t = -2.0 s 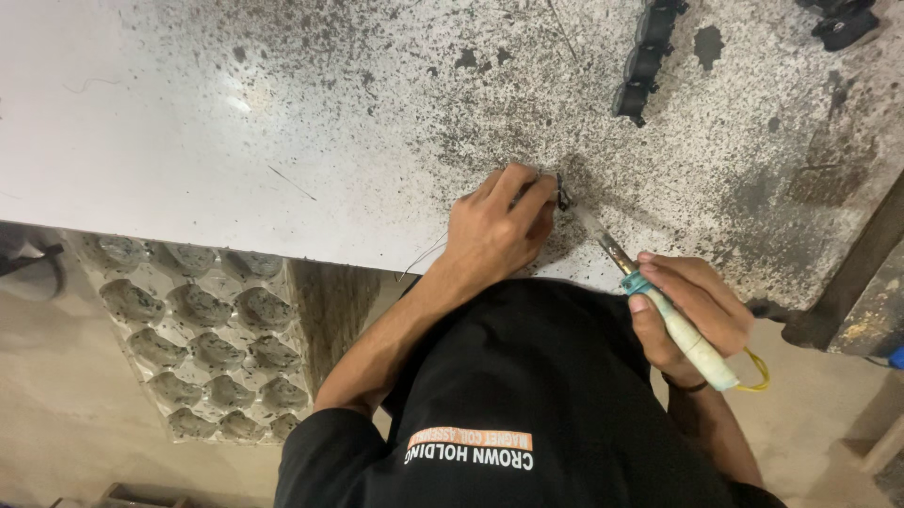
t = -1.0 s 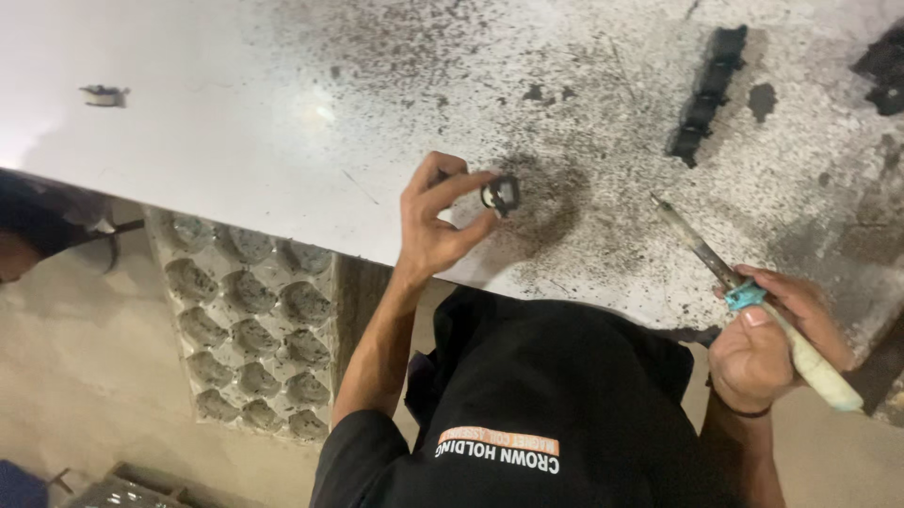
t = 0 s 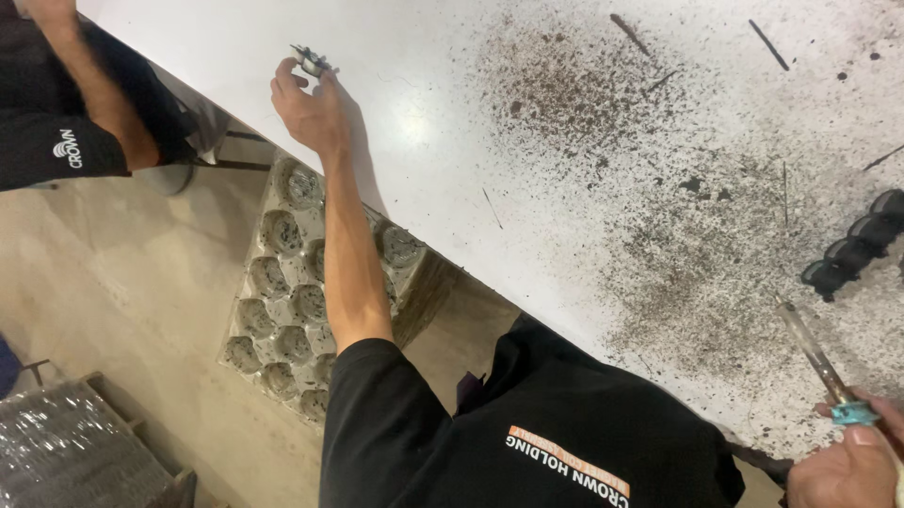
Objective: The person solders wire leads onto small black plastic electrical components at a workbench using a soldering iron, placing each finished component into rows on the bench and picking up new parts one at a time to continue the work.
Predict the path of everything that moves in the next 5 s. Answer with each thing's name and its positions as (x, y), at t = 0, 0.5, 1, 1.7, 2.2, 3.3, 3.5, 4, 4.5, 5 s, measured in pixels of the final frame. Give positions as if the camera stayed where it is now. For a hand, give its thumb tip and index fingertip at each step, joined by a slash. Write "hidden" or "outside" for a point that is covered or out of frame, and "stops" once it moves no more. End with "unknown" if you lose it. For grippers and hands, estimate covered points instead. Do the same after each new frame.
soldering iron: (850, 409) outside (800, 422) outside (898, 331) (895, 330) (899, 331) (899, 330) (893, 332) (845, 338)
thin solder wire: hidden hidden hidden (618, 295) (588, 311) (583, 309) (582, 311) (582, 314) (578, 307) (576, 308)
left hand: (321, 65)/(291, 53) (492, 170)/(488, 138) (710, 393)/(755, 355) (848, 170)/(887, 177) (827, 200)/(854, 196) (820, 194)/(832, 196) (830, 201)/(837, 201) (828, 199)/(842, 198) (837, 194)/(847, 190) (799, 213)/(811, 211)
right hand: (879, 407)/(860, 378) outside (722, 403)/(771, 408) outside (899, 339)/outside (894, 337)/outside (897, 340)/outside (896, 337)/outside (891, 344)/outside (834, 341)/(859, 318)

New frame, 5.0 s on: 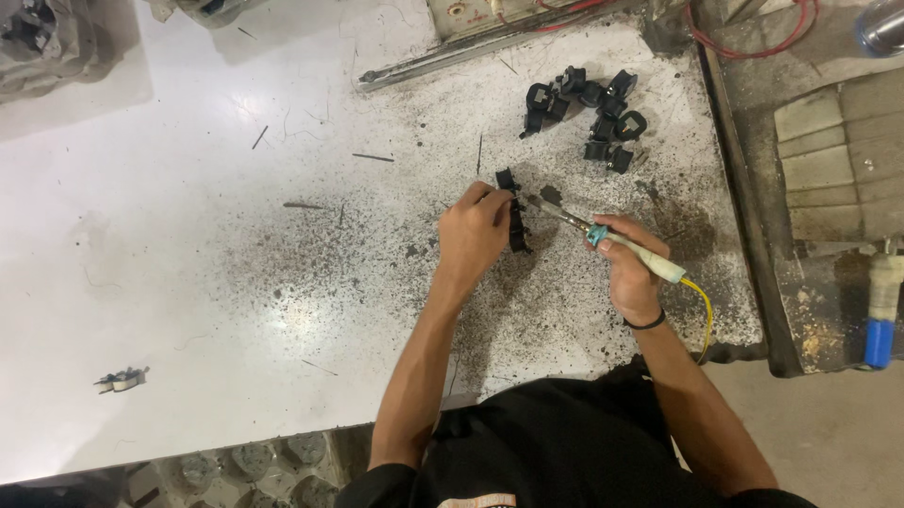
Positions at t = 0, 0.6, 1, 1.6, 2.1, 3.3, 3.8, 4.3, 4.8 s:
soldering iron: (607, 237) (607, 240) (612, 236) (617, 234) (616, 234) (651, 222) (652, 221) (624, 212) (460, 151)
black coil with white tape: (130, 378) (130, 378) (130, 378) (130, 378) (130, 378) (130, 378) (130, 378) (130, 378) (264, 357)
black coil with white tape: (107, 384) (107, 384) (107, 384) (107, 384) (107, 384) (107, 384) (405, 231) (450, 269) (455, 264)
left hand: (505, 201)/(509, 194) (507, 202)/(514, 192) (512, 201)/(516, 192) (511, 203)/(517, 193) (513, 200)/(516, 193) (376, 265)/(366, 241) (400, 234)/(390, 218) (450, 280)/(449, 255) (461, 276)/(449, 254)
right hand: (605, 244)/(599, 221) (608, 244)/(602, 223) (615, 240)/(608, 221) (619, 238)/(612, 218) (619, 237)/(613, 219) (661, 227)/(657, 206) (662, 224)/(657, 205) (602, 231)/(599, 209) (453, 193)/(446, 169)

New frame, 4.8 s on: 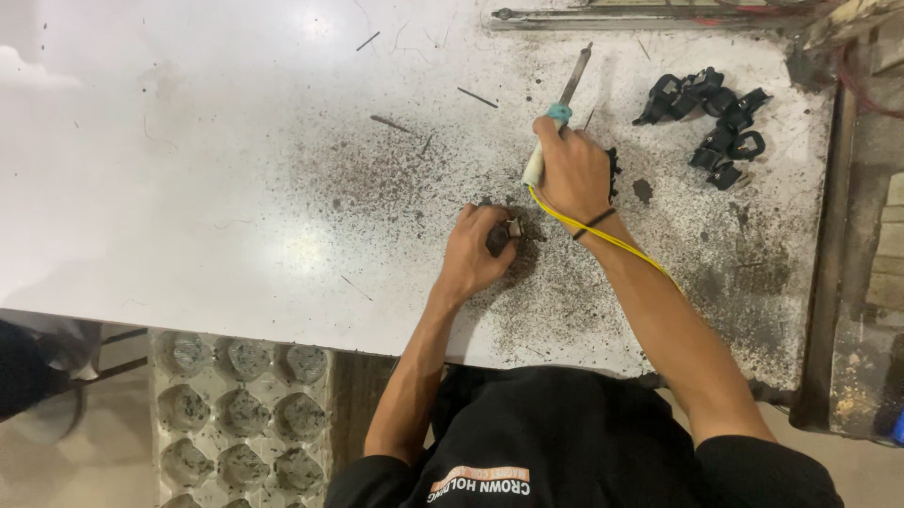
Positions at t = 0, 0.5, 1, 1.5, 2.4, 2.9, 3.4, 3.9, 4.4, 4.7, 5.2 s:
soldering iron: (558, 119) (588, 261) (607, 295) (605, 289) (675, 353) (670, 351) (662, 346) (683, 364) (670, 379) stops
black coil with white tape: (319, 255) (449, 276) (566, 296) stops
black coil with white tape: (514, 227) (522, 242) (564, 257) stops
left hand: (510, 242)/(508, 217) (524, 259)/(522, 237) (554, 275)/(555, 256) (555, 273)/(559, 256) (549, 282)/(567, 269) (551, 287)/(568, 273) (555, 284)/(575, 272) (532, 292)/(552, 277) (553, 306)/(565, 295) (546, 312)/(569, 295) (554, 308)/(572, 297)
right hand: (533, 158)/(538, 131) (560, 292)/(566, 270) (566, 314)/(584, 303) (565, 304)/(579, 296) (674, 353)/(677, 332) (666, 344)/(672, 328) (652, 338)/(665, 320) (685, 362)/(685, 343) (667, 373)/(676, 360) (660, 369)/(671, 354) (655, 368)/(667, 350)

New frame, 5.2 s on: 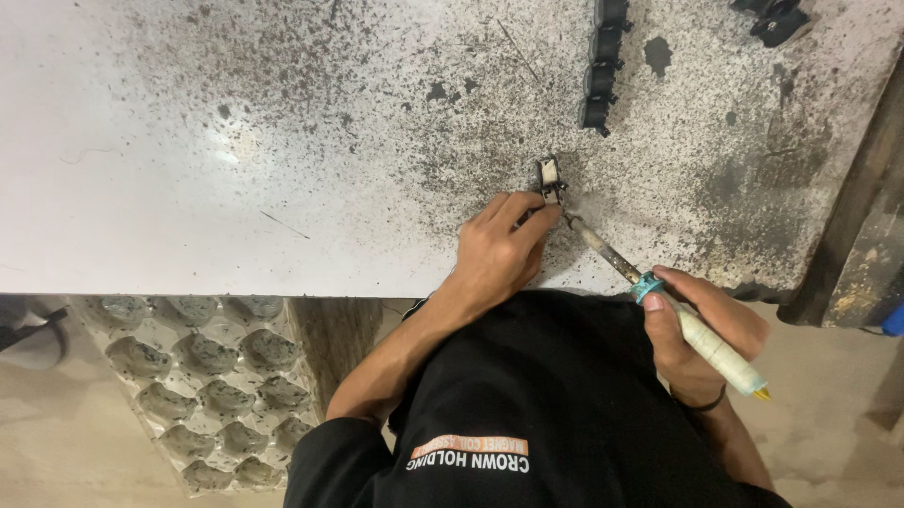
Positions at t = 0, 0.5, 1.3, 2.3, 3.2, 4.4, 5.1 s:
soldering iron: (660, 299) (690, 260) (648, 246) (664, 238) (662, 242) (661, 271) (662, 267)
left hand: (535, 221)/(556, 209) (508, 204)/(527, 183) (534, 186)/(541, 170) (534, 186)/(545, 172) (536, 180)/(544, 172) (538, 220)/(543, 203) (536, 217)/(546, 201)
right hand: (650, 291)/(664, 267) (715, 266)/(689, 244) (645, 252)/(649, 223) (664, 242)/(660, 217) (668, 246)/(663, 221) (666, 275)/(660, 248) (667, 269)/(665, 249)

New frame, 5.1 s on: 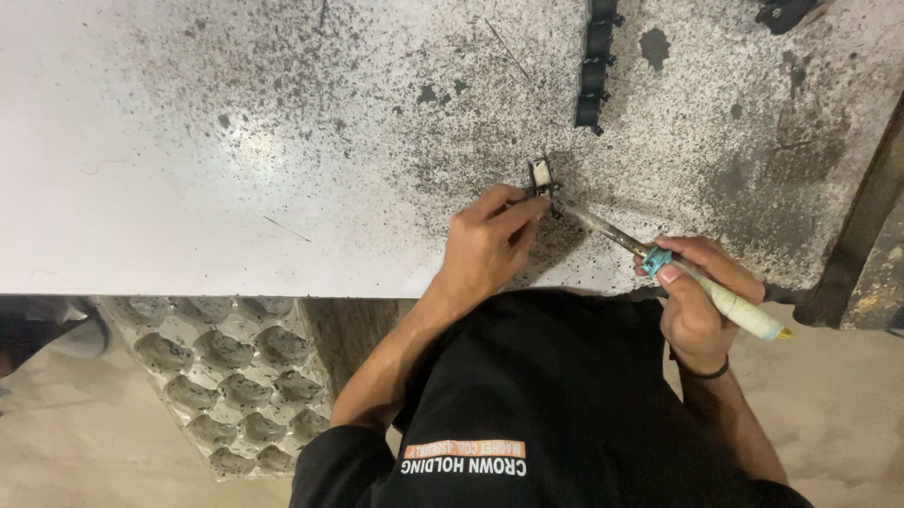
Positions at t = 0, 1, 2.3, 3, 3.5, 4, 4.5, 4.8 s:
soldering iron: (667, 267) (665, 275) (696, 262) (707, 252) (721, 219) (719, 201) (745, 243) (756, 301)
thin solder wire: hidden hidden hidden hidden hidden hidden (315, 244) (401, 257)
black coil with white tape: (547, 202) (550, 202) (541, 199) (433, 211) (88, 161) hidden hidden hidden
black coil with white tape: (540, 172) (540, 172) (538, 167) (421, 180) (60, 166) hidden hidden hidden
left hand: (536, 216)/(545, 200) (543, 209)/(544, 198) (531, 205)/(537, 172) (427, 226)/(394, 200) (100, 149)/(59, 165) (25, 145)/(36, 158) (361, 134)/(368, 127) outside
right hand: (673, 269)/(670, 248) (673, 275)/(669, 245) (698, 268)/(693, 240) (714, 254)/(710, 228) (737, 229)/(737, 200) (736, 209)/(736, 182) (754, 240)/(757, 217) (761, 296)/(769, 274)

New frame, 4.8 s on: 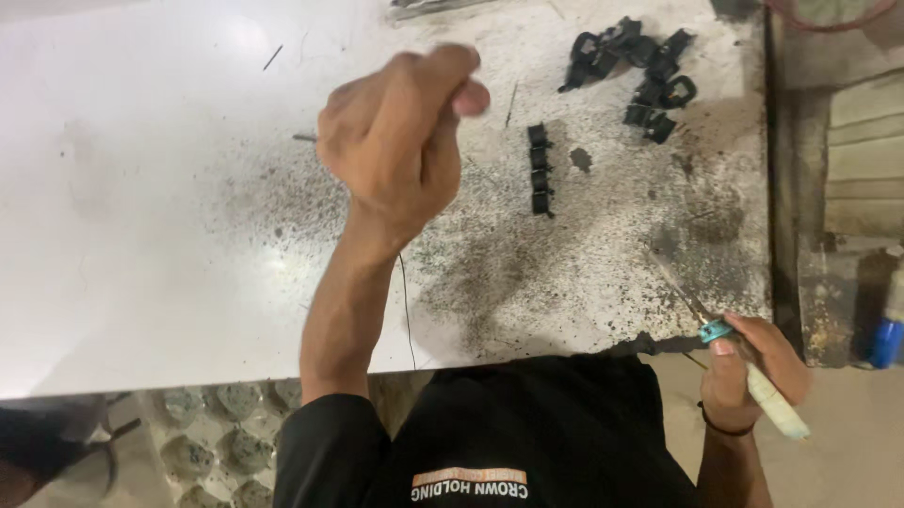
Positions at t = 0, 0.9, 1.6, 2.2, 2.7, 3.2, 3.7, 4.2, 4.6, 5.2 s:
soldering iron: (722, 339) (865, 298) stops
black plastic bobbin: (660, 128) (660, 128) (542, 240) (543, 223) stops
black plastic bobbin: (638, 114) (638, 114) (638, 114) (618, 149) (547, 252) stops
black plastic bobbin: (650, 93) (650, 93) (650, 93) (650, 93) (650, 93) (641, 95) (551, 272) stops
black plastic bobbin: (678, 92) (678, 92) (678, 92) (678, 92) (678, 92) (678, 92) (678, 92) (668, 104) (559, 298) (561, 292)
left hand: (475, 96)/(482, 93) (501, 222)/(510, 209) (528, 211)/(532, 202) (527, 226)/(533, 219) (532, 234)/(537, 227) (529, 239)/(535, 231) (534, 257)/(539, 248) (535, 268)/(540, 257) (536, 279)/(544, 269) (534, 293)/(546, 280)
right hand: (736, 341)/(739, 323) (676, 215)/(684, 194) (547, 247)/(554, 242) (599, 162)/(613, 144) (552, 271)/(552, 252) (634, 115)/(626, 94) (550, 292)/(558, 283) (665, 130)/(662, 110) (560, 308)/(566, 302) (571, 103)/(551, 77)

